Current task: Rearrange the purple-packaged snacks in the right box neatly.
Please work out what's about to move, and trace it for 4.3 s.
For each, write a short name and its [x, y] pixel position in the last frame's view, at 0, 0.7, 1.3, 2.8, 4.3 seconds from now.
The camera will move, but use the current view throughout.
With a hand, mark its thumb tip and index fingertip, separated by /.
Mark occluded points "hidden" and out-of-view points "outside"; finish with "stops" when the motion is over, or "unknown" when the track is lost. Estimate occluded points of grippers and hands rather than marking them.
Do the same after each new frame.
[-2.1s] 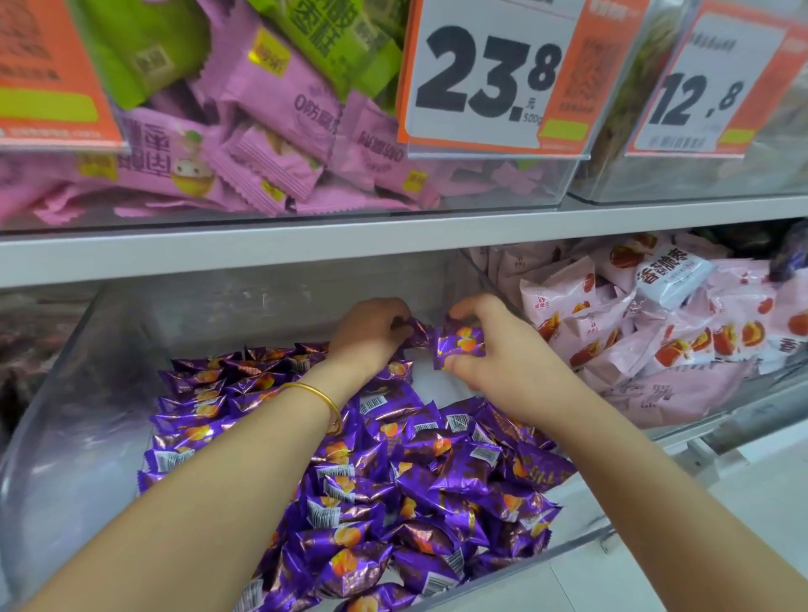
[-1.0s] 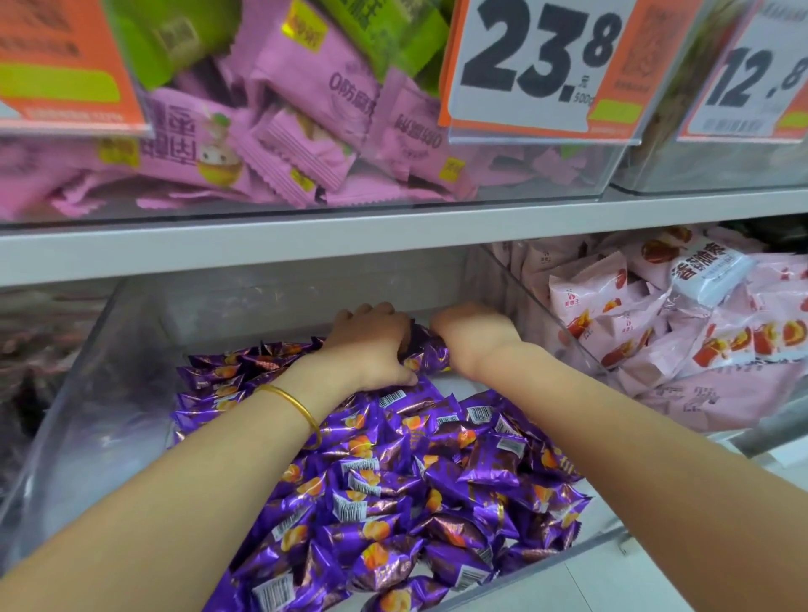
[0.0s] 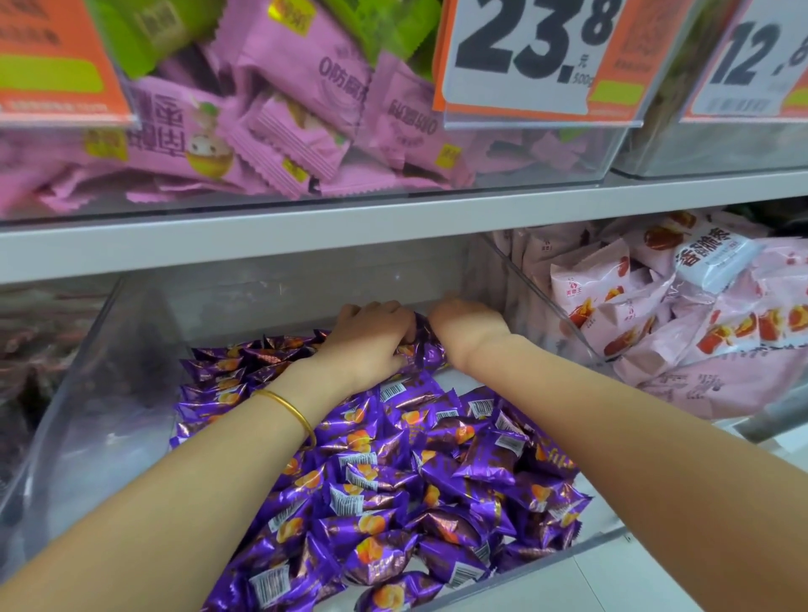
purple snack packet: [428, 344] [435, 326] stops
purple snack packet: hidden hidden hidden [435, 421] [452, 367]
left hand: [406, 350]/[411, 331] [429, 392]/[421, 370] [400, 357]/[414, 349] [419, 395]/[413, 359] [426, 426]/[413, 373]
right hand: [454, 335]/[440, 318] [464, 405]/[445, 389] [470, 382]/[459, 379] [431, 366]/[435, 365] [469, 366]/[477, 347]

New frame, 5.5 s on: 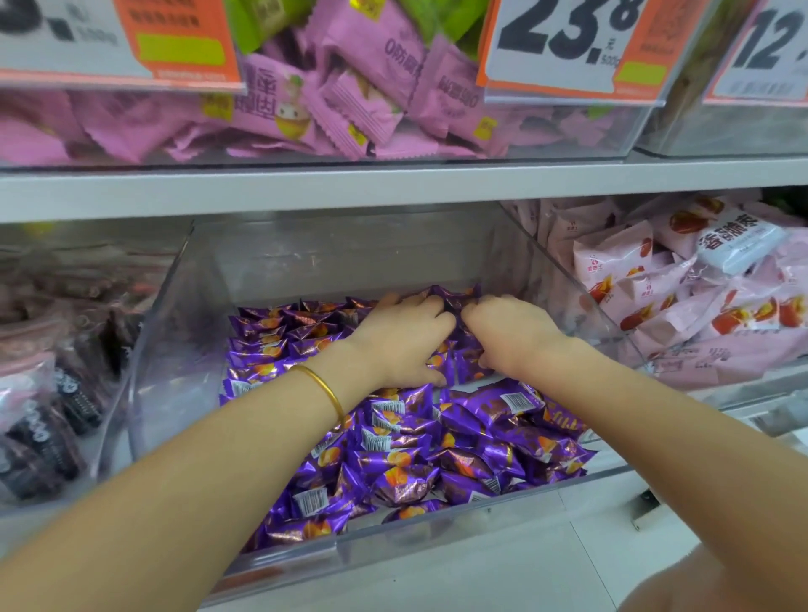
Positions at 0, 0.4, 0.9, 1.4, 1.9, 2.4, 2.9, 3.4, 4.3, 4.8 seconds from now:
purple snack packet: [466, 341] [471, 349] [476, 359] stops
left hand: [451, 375]/[445, 320] [349, 341]/[355, 329] [249, 490]/[261, 442] [225, 460]/[233, 459] [238, 478]/[242, 448] [239, 457]/[261, 414] [242, 447]/[267, 411] [250, 435]/[267, 408] [244, 425]/[265, 400] [243, 432]/[259, 418]
right hand: [483, 342]/[471, 317] [382, 396]/[367, 393] [309, 450]/[317, 440] [319, 448]/[325, 445] [322, 487]/[323, 425] [319, 442]/[309, 405] [317, 498]/[322, 501] [271, 507]/[238, 510] [276, 528]/[250, 521] [270, 531]/[253, 526]

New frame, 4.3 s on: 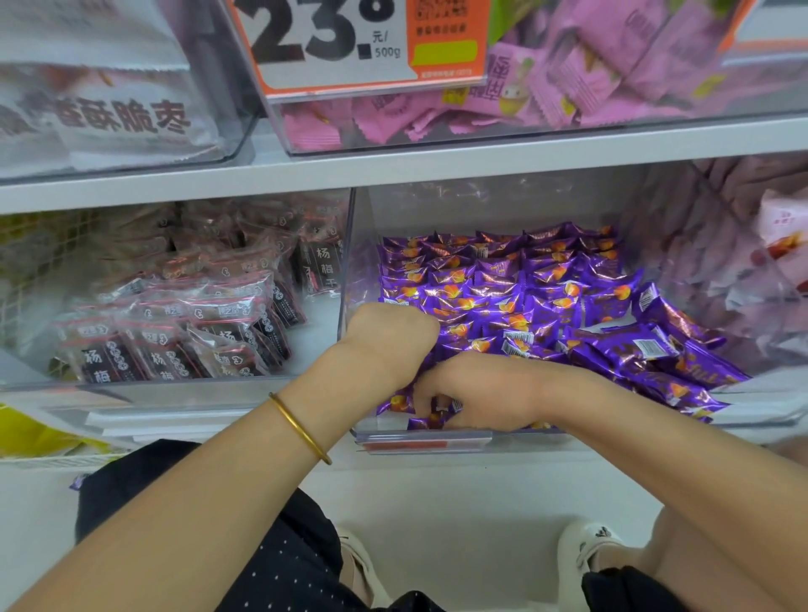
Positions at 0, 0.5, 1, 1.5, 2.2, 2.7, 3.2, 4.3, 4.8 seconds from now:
purple snack packet: [407, 404] [405, 411] [407, 405] [418, 416] hidden hidden hidden hidden hidden
purple snack packet: hidden hidden hidden [482, 408] [448, 413] [464, 414] [430, 407] [469, 407] [479, 403]
left hand: [406, 339]/[420, 321] [406, 344]/[415, 334] [385, 341]/[405, 356] [382, 370]/[404, 383] [415, 385]/[433, 367] [431, 402]/[440, 394] [420, 382]/[423, 377] [467, 394]/[477, 364] [474, 409]/[476, 380]
right hand: [438, 416]/[416, 407] [434, 417]/[419, 411] [418, 417]/[423, 402] [462, 384]/[450, 375] [462, 418]/[445, 405] [476, 416]/[460, 403] [452, 410]/[424, 408] [500, 419]/[490, 389] [521, 402]/[514, 387]

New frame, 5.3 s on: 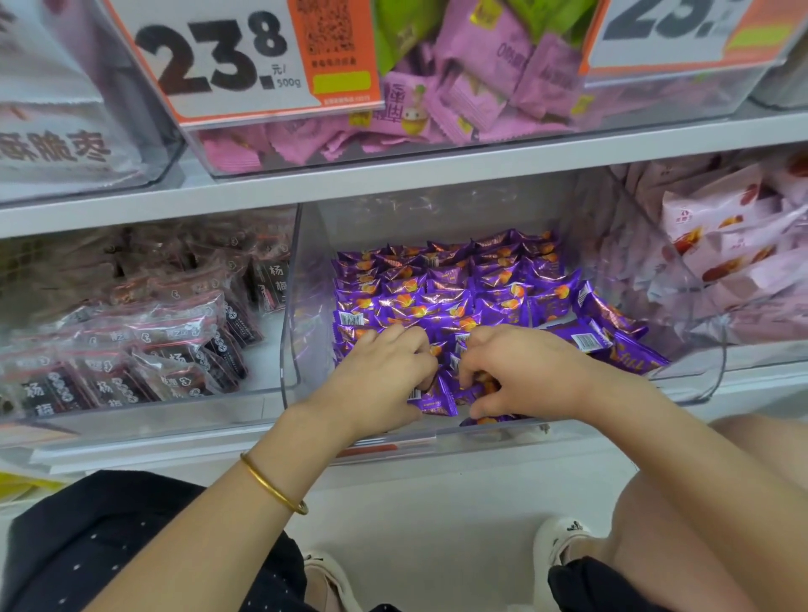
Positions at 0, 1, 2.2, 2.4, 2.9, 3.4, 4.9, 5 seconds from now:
purple snack packet: [436, 396] [434, 397] [414, 405] [412, 407] [413, 404] [413, 401] [422, 393] [422, 393]
left hand: [425, 400]/[429, 377] [425, 401]/[436, 344] [396, 390]/[418, 376] [400, 391]/[416, 380] [408, 401]/[403, 378] [411, 406]/[398, 390] [434, 414]/[442, 368] [434, 414]/[441, 366]
right hand: [461, 406]/[451, 377] [479, 387]/[471, 366] [442, 416]/[441, 386] [450, 414]/[439, 382] [437, 420]/[418, 374] [444, 425]/[421, 385] [489, 402]/[456, 415] [480, 405]/[453, 415]

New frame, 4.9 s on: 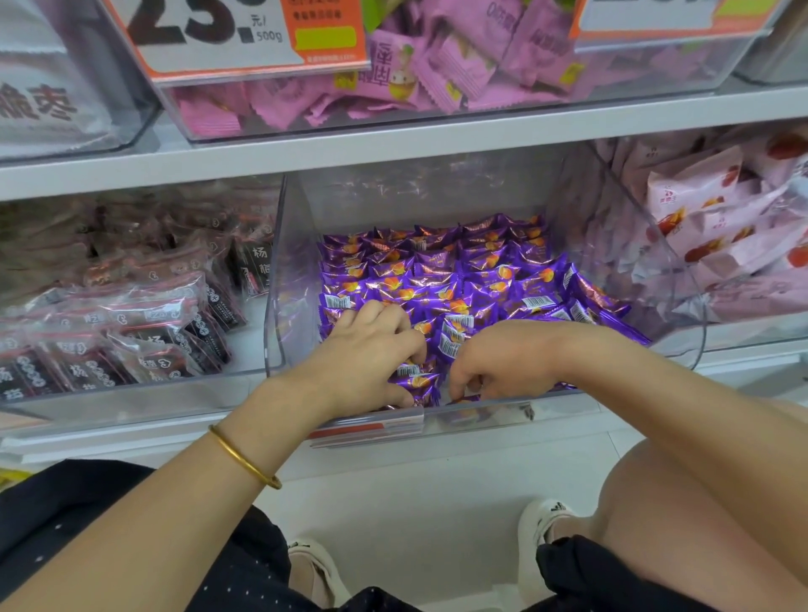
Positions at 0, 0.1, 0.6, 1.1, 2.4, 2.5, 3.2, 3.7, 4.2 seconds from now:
purple snack packet: hidden hidden hidden hidden [522, 348] [524, 343] [477, 351] stops
left hand: [422, 395]/[430, 350] [422, 395]/[429, 348] [417, 390]/[428, 343] [414, 383]/[427, 341] [477, 353]/[480, 327] [480, 348]/[482, 327] [470, 311]/[472, 318] [475, 354]/[474, 338] [466, 352]/[475, 341]
right hand: [477, 383]/[444, 396] [468, 386]/[441, 397] [455, 392]/[427, 396] [431, 385]/[426, 401] [540, 365]/[524, 349] [548, 367]/[542, 339] [487, 350]/[478, 326] [472, 380]/[496, 331] [531, 341]/[515, 311]

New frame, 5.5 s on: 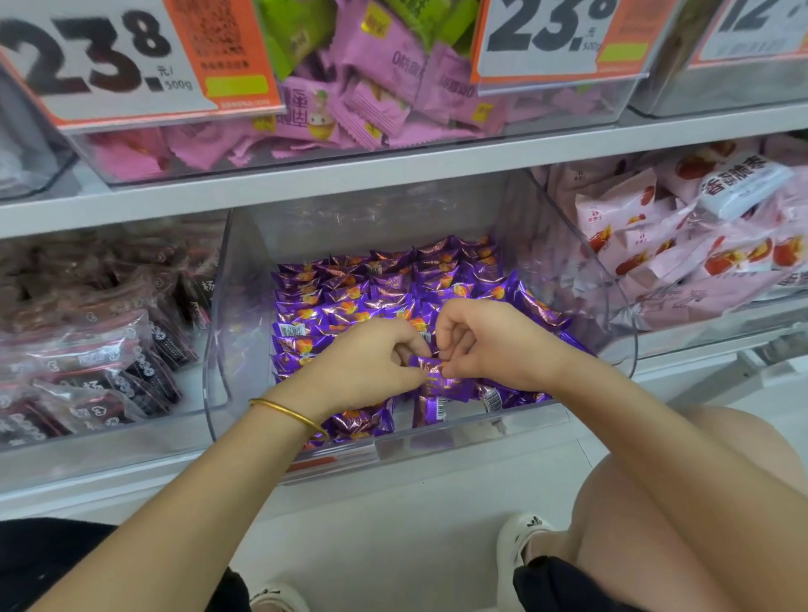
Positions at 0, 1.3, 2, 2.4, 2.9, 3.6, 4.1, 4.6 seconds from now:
purple snack packet: hidden [486, 359] [445, 403] [437, 403] [440, 404] [437, 404] [426, 407] [429, 406]
left hand: [422, 368]/[431, 356] [423, 389]/[415, 378] [429, 386]/[423, 378] [442, 414]/[432, 377] [443, 413]/[433, 383] [441, 405]/[424, 382] [421, 388]/[430, 382] [433, 399]/[429, 379]
right hand: [443, 376]/[439, 350] [502, 373]/[497, 341] [452, 411]/[459, 376] [445, 410]/[459, 377] [486, 399]/[484, 367] [477, 409]/[462, 403] [475, 405]/[468, 401] [468, 413]/[458, 409]

